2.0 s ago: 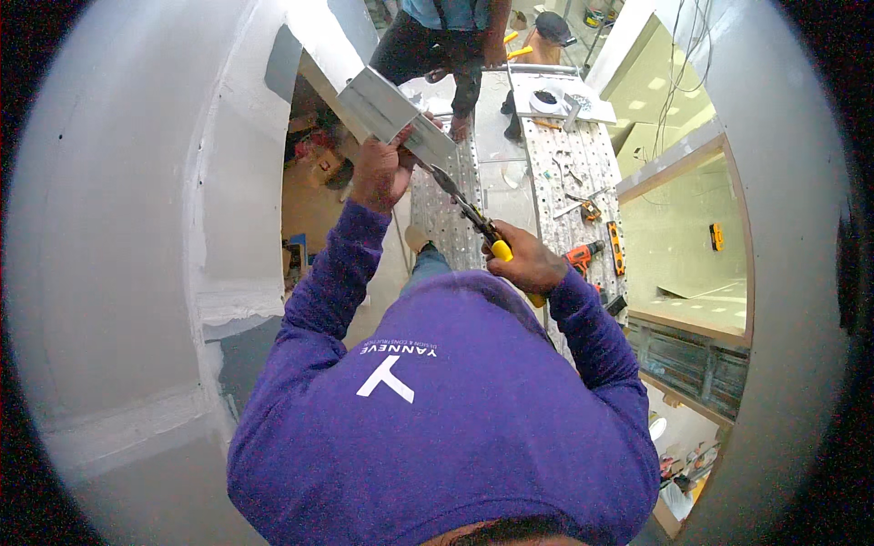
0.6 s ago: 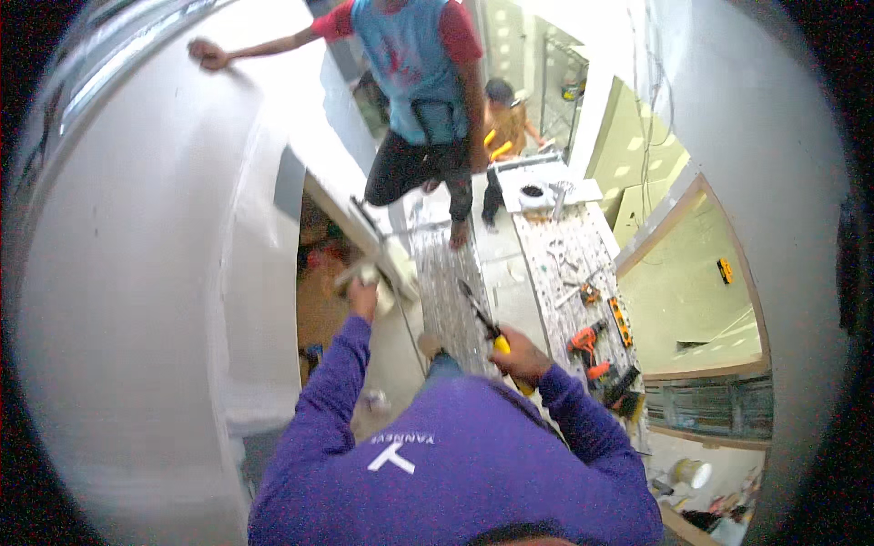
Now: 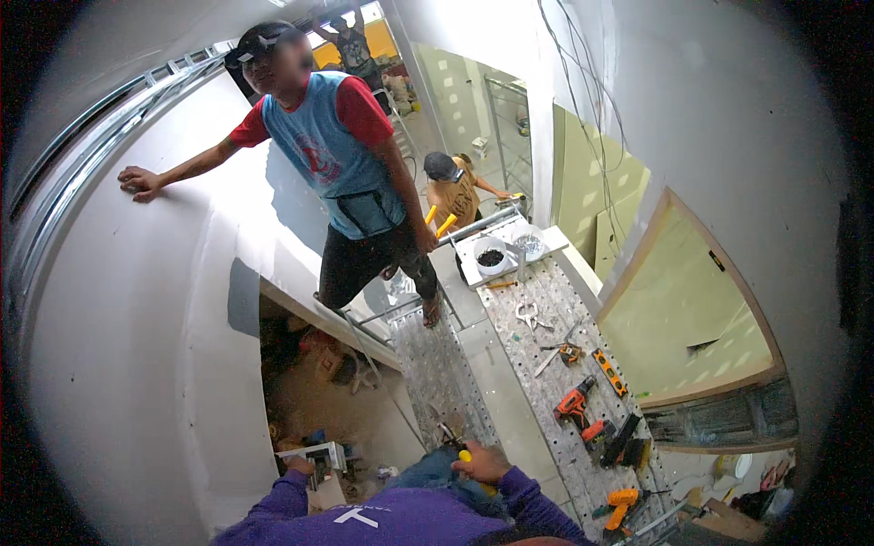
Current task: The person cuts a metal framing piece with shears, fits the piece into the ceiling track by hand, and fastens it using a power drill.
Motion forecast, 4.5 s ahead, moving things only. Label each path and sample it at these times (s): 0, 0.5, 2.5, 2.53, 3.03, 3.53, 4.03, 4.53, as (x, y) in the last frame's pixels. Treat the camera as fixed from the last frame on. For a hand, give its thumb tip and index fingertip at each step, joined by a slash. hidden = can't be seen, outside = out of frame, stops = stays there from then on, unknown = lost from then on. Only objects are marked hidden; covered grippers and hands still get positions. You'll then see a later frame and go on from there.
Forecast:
metal framing piece: (317, 461) (320, 455) (336, 473) (336, 474) (338, 469) (359, 453) (362, 463) (366, 461)
yellow-handled shears: (460, 449) (454, 437) (462, 448) (463, 449) (479, 451) (506, 417) (469, 456) (469, 448)
left hand: (316, 462)/(304, 463) (315, 456)/(306, 454) (329, 471)/(330, 470) (328, 471)/(329, 469) (329, 471)/(332, 473) (353, 465)/(355, 465) (370, 464)/(376, 465) (370, 462)/(378, 463)
right hand: (451, 464)/(463, 448) (442, 448)/(455, 431) (450, 458)/(462, 448) (451, 459)/(463, 449) (468, 457)/(478, 450) (494, 431)/(503, 421) (467, 452)/(463, 455) (466, 446)/(463, 449)

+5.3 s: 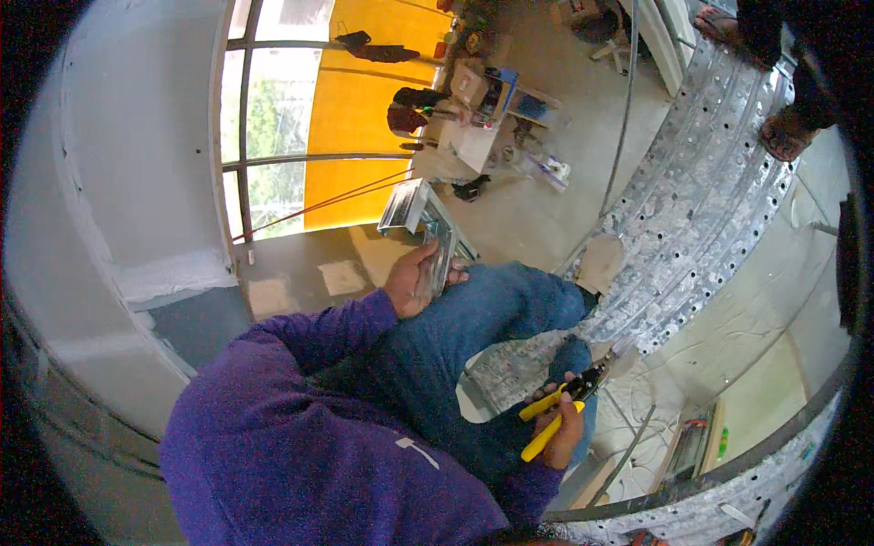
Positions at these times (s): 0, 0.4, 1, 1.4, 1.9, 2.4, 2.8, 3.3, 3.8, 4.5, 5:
metal framing piece: (425, 232) (428, 233) (429, 246) (429, 235) (479, 196) (483, 190) (477, 204) (487, 210) (495, 234) (434, 264) (448, 253)
left hand: (433, 240)/(450, 249) (434, 242)/(451, 252) (434, 255)/(450, 268) (433, 252)/(449, 261) (474, 216)/(488, 233) (480, 210)/(492, 224) (476, 227)/(489, 242) (485, 226)/(500, 238) (487, 251)/(502, 259) (423, 290)/(424, 274) (435, 277)/(434, 260)
right hand: (567, 397)/(567, 379) (560, 400)/(562, 382) (549, 410)/(555, 394) (547, 400)/(548, 390) (568, 379)/(564, 374) (566, 373)/(562, 369) (577, 389)/(573, 384) unknown

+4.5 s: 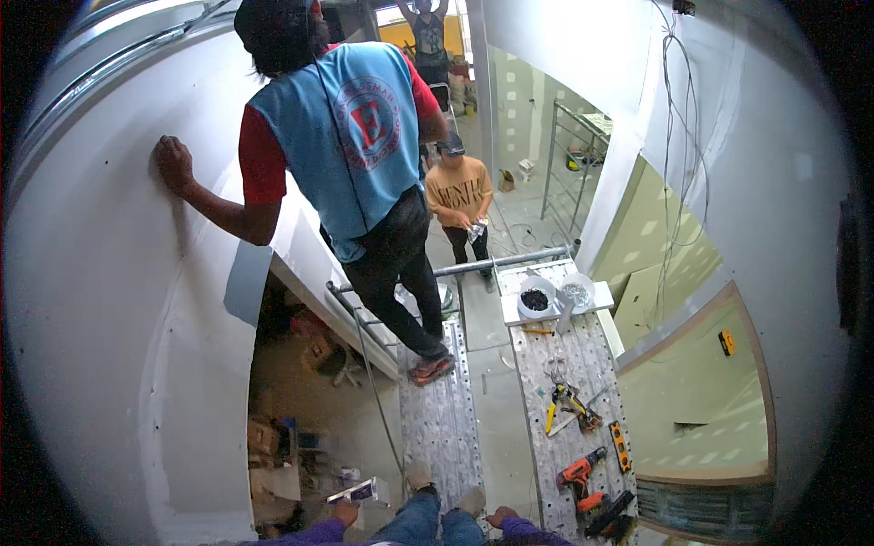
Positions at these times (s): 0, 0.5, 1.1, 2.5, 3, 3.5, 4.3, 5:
metal framing piece: (356, 493) (355, 495) (395, 535) (388, 526) (379, 511) (370, 503) (340, 521) (356, 510)
left hand: (361, 503)/(353, 504) (358, 506)/(348, 505) (390, 538)/(388, 541) (377, 522)/(376, 525) (370, 514)/(367, 516) (370, 509)/(364, 509) (369, 518)/(361, 517) (348, 516)/(341, 515)
right hand: (483, 517)/(496, 516) (507, 482)/(519, 476) outside/(462, 543) (398, 482)/(370, 459) (455, 353)/(476, 306) (497, 310)/(545, 191) (549, 411)/(572, 309) (440, 544)/(452, 537)

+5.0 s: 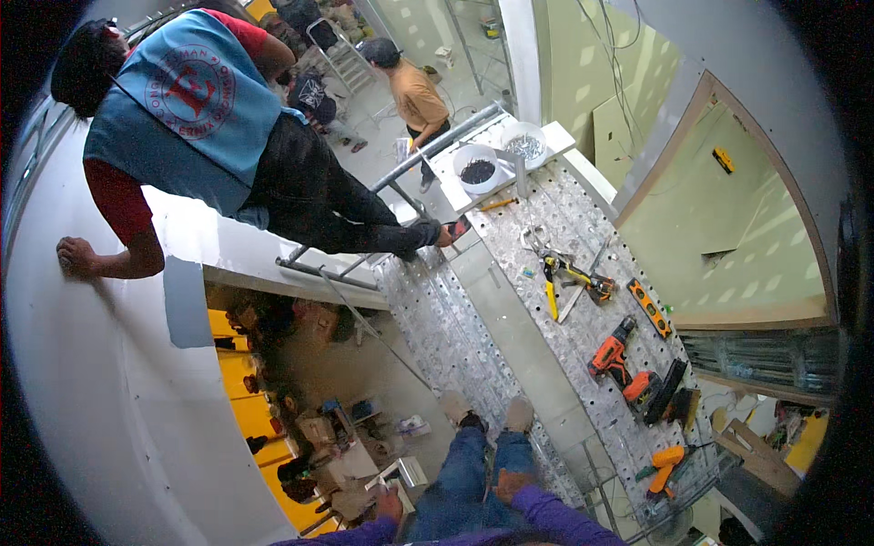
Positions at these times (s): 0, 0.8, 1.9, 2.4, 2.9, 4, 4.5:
metal framing piece: (399, 475) (417, 373) (381, 347) (392, 329) stops
left hand: (392, 485)/(387, 486) (415, 382)/(417, 380) (385, 351)/(394, 343) (399, 336)/(405, 326) (401, 337)/(411, 334) (396, 341)/(405, 340) (402, 340)/(412, 337)
right hand: (492, 486)/(504, 472) (532, 303)/(536, 279) (522, 303)/(527, 282) (533, 294)/(537, 275) (539, 293)/(541, 276) (538, 299)/(539, 279) (542, 288)/(542, 276)

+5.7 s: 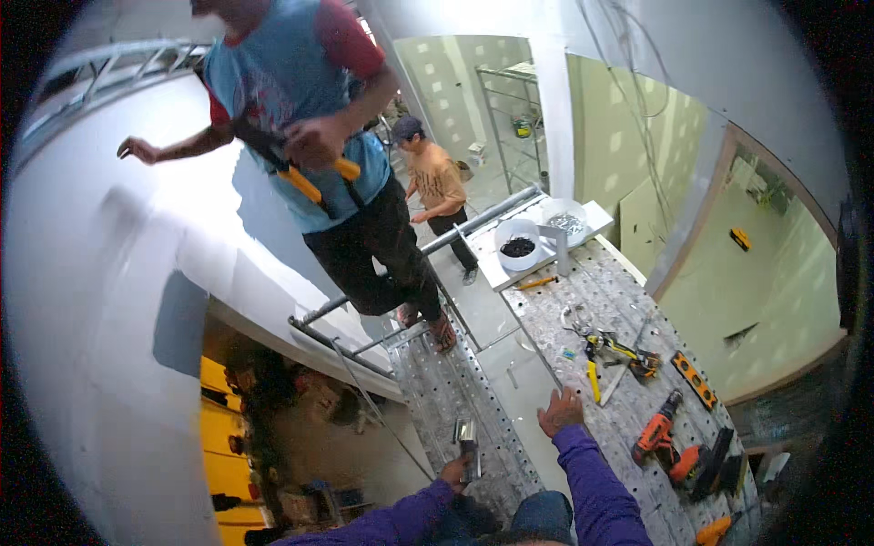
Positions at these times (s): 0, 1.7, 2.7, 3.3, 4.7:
metal framing piece: (467, 444) (282, 477) (61, 277) (49, 215) hidden
left hand: (467, 454)/(475, 454) (276, 536)/(315, 525) (55, 312)/(50, 299) (48, 208)/(58, 205) unknown
right hand: (546, 408)/(560, 381) (278, 516)/(310, 522) (72, 278)/(76, 271) (75, 197)/(82, 208) unknown

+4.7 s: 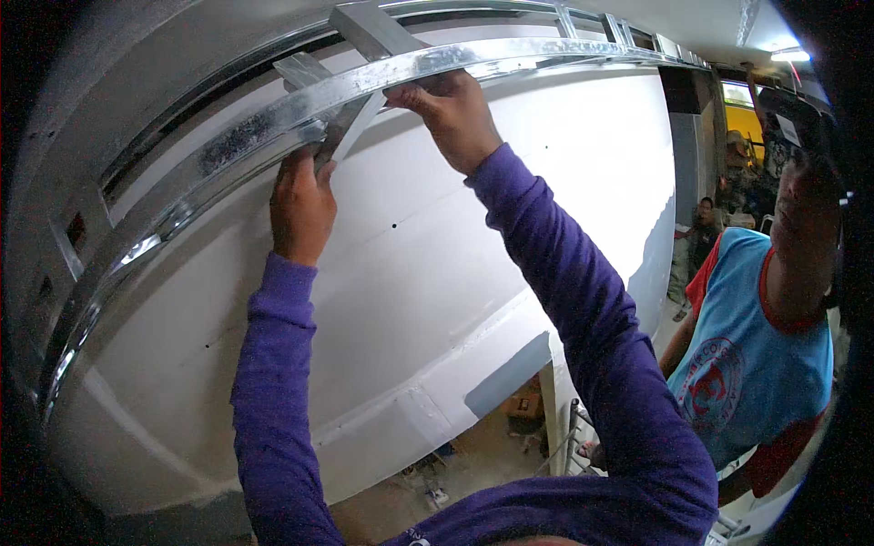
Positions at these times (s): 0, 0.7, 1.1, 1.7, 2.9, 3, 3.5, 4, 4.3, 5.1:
metal framing piece: (352, 98) (341, 89) (380, 75) (371, 68) (398, 75) (387, 74) (389, 72) (391, 73) (393, 69) (395, 87)
left hand: (327, 164)/(316, 147) (303, 153)/(295, 135) (351, 128)/(339, 94) (318, 144)/(312, 124) (377, 105)/(368, 92) (369, 106)/(362, 97) (357, 109)/(338, 94) (332, 106)/(321, 87) (348, 108)/(336, 87) (377, 111)/(364, 86)
right hand: (392, 93)/(397, 70) (393, 91)/(385, 69) (417, 72)/(415, 45) (408, 84)/(400, 68) (424, 80)/(416, 69) (421, 80)/(412, 70) (415, 83)/(407, 80) (419, 90)/(405, 87) (439, 89)/(425, 80) (430, 81)/(419, 77)

